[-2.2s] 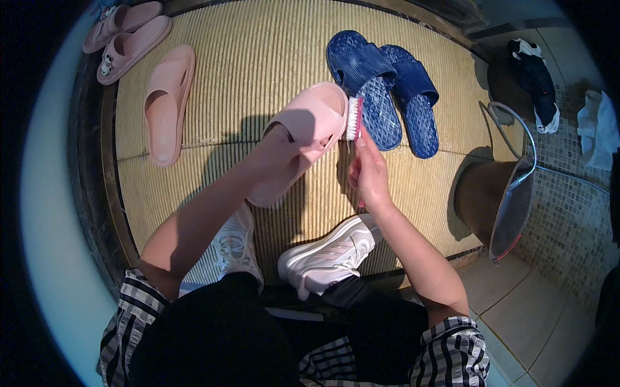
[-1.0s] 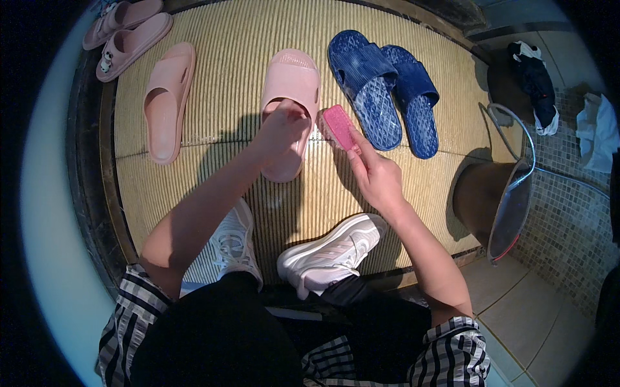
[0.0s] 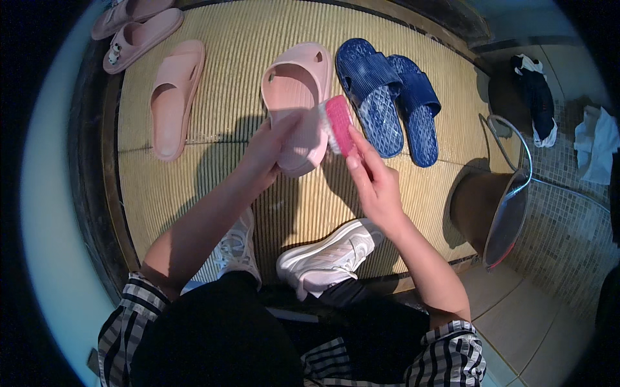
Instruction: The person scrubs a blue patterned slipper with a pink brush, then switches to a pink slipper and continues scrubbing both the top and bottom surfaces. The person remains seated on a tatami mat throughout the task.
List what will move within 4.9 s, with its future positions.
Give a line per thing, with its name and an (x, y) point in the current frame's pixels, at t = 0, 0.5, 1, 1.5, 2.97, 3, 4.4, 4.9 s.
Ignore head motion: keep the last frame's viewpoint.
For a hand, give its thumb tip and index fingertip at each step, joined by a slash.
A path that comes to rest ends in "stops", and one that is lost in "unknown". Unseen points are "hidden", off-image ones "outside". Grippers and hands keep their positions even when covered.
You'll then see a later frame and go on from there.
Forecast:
pink scrub brush: (346, 138) (346, 144) (355, 141) (329, 186) (327, 162) (327, 156) (325, 178) (318, 169)
plain pink slipper: (298, 109) (309, 123) (313, 123) (309, 120) (308, 127) (307, 129) (310, 136) (313, 140)
left hand: (292, 112)/(300, 116) (303, 129)/(304, 127) (303, 126)/(298, 121) (294, 130)/(296, 132) (284, 121)/(319, 126) (285, 123)/(320, 128) (285, 129)/(321, 138) (288, 132)/(325, 142)
right hand: (347, 160)/(352, 127) (353, 167)/(353, 133) (357, 161)/(361, 129) (343, 201)/(337, 172) (355, 197)/(347, 164) (353, 195)/(347, 162) (335, 221)/(340, 197) (323, 210)/(336, 192)

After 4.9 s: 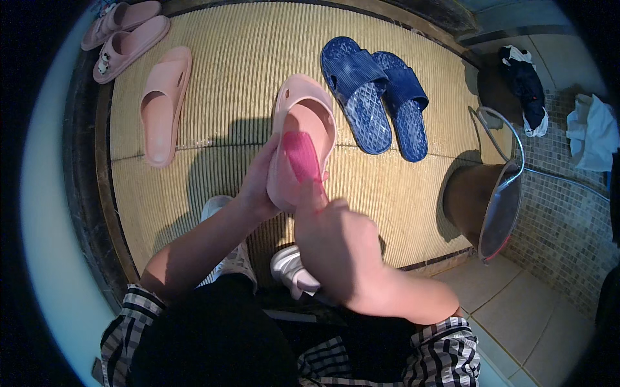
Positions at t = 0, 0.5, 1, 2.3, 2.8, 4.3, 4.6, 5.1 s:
pink scrub brush: (306, 168) (310, 166) (295, 177) (300, 174) (306, 131) (311, 202) (362, 141) (357, 141)
plain pink slipper: (301, 140) (306, 142) (280, 111) (283, 116) (282, 120) (320, 139) (318, 147) (317, 150)
left hand: (277, 133)/(314, 142) (282, 134)/(320, 145) (252, 106)/(294, 110) (256, 116)/(290, 120) (256, 118)/(290, 118) (299, 150)/(302, 149) (301, 148)/(306, 150) (293, 147)/(310, 161)
right hand: (313, 209)/(325, 191) (329, 215)/(323, 172) (321, 224)/(327, 201) (312, 205)/(312, 185) (323, 174)/(317, 137) (329, 226)/(315, 198) (367, 164)/(365, 135) (361, 162)/(364, 132)

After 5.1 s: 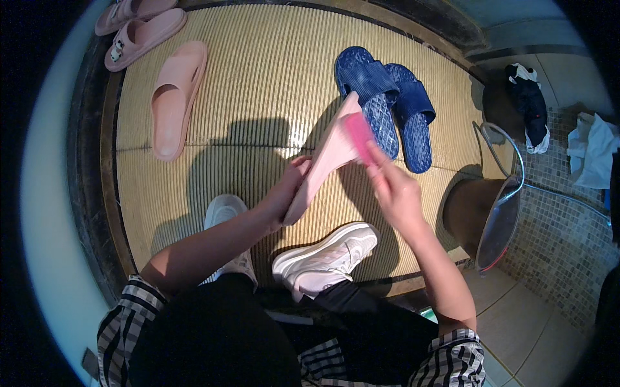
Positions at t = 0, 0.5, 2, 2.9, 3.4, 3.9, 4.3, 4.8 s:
pink scrub brush: (365, 149) (381, 153) (370, 156) (372, 154) (357, 158) (360, 161) (348, 168) (340, 168)
plain pink slipper: (326, 156) (320, 165) (314, 146) (310, 95) (313, 90) (344, 86) stops
left hand: (301, 151)/(316, 166) (315, 201)/(319, 187) (307, 176)/(311, 166) (319, 135)/(297, 108) (304, 124)/(296, 88) (226, 100)/(210, 90) (183, 67)/(182, 72) (174, 69)/(184, 65)
right hand: (367, 170)/(372, 141) (381, 164)/(377, 156) (374, 172)/(361, 162) (373, 170)/(365, 157) (361, 174)/(353, 164) (361, 178)/(353, 166) (356, 175)/(345, 174) (350, 171)/(337, 177)

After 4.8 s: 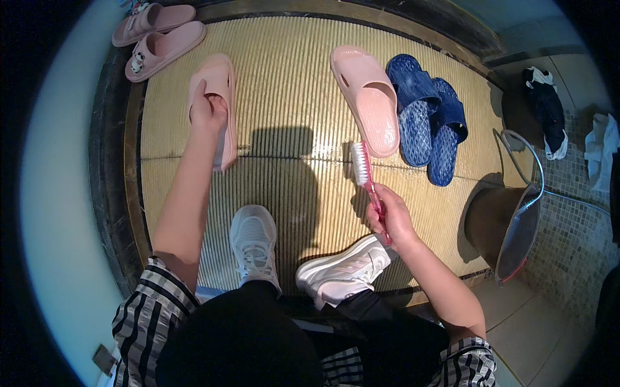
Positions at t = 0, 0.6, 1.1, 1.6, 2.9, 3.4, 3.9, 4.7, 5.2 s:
pink scrub brush: (367, 181) (372, 174) (348, 182) (372, 174) (378, 172) (370, 170) (396, 155) (343, 190) (340, 194)
plain pink slipper: (213, 110) (321, 162) (318, 163) (321, 163) (320, 163) (332, 163) (333, 173) (342, 183) (341, 181)
left hand: (202, 80)/(212, 76) (332, 147)/(344, 149) (331, 154)/(344, 155) (329, 145)/(340, 150) (320, 135)/(355, 145) (330, 127)/(371, 139) (355, 208)/(347, 196) (370, 205)/(384, 182) (379, 205)/(383, 174)
right hand: (377, 184)/(364, 189) (377, 192)/(379, 170) (356, 205)/(356, 178) (378, 192)/(379, 169) (381, 190)/(385, 166) (376, 194)/(374, 169) (396, 178)/(397, 153) (356, 215)/(347, 190) (356, 217)/(348, 190)

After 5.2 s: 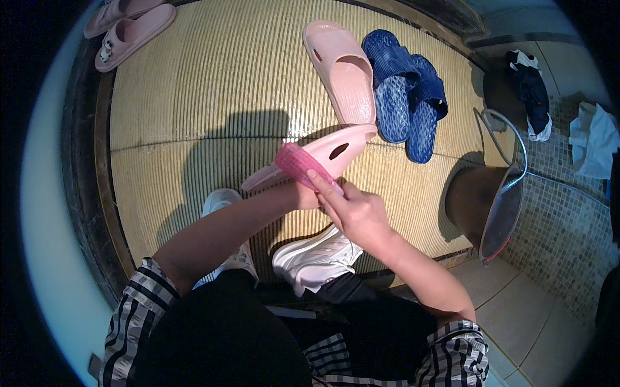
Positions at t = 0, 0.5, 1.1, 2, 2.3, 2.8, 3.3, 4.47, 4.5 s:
pink scrub brush: (310, 172) (319, 162) (345, 141) (344, 149) (327, 162) (335, 156) (354, 149) stops
plain pink slipper: (311, 159) (311, 157) (301, 143) (298, 138) stops
left hand: (353, 182)/(355, 150) (344, 186)/(356, 150) (323, 182)/(316, 168) (325, 165)/(326, 132) (320, 171)/(329, 135) (316, 170)/(326, 127) (318, 166)/(326, 130) (324, 164)/(329, 132) (324, 162)/(328, 132)
right hand: (329, 196)/(319, 168) (336, 190)/(327, 162) (350, 164)/(350, 136) (347, 171)/(348, 145) (335, 186)/(330, 158) (340, 178)/(340, 149) (352, 172)/(355, 144) stops

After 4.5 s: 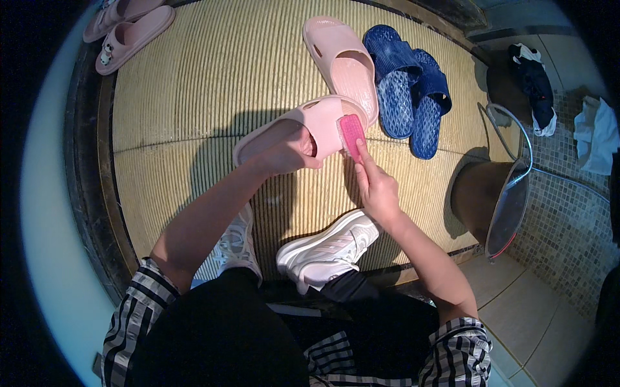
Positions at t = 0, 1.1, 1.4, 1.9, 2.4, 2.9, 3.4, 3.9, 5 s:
pink scrub brush: (356, 146) (335, 154) (376, 136) (323, 167) (323, 154) (324, 156) (324, 160) (332, 161) (375, 120)
plain pink slipper: (300, 134) (302, 134) (297, 136) (323, 132) (318, 128) (316, 129) (314, 128) (317, 127) (312, 130)
left hand: (328, 159)/(333, 128) (330, 165)/(333, 144) (327, 163)/(322, 144) (319, 102)/(332, 112) (316, 94)/(335, 99) (309, 100)/(325, 99) (311, 101)/(327, 99) (312, 92)/(336, 96) (311, 92)/(332, 98)
right hand: (355, 167)/(359, 139) (345, 176)/(343, 148) (377, 156)/(383, 131) (331, 190)/(328, 163) (336, 179)/(332, 149) (337, 178)/(330, 151) (341, 179)/(334, 149) (345, 179)/(338, 152) (373, 142)/(382, 110)

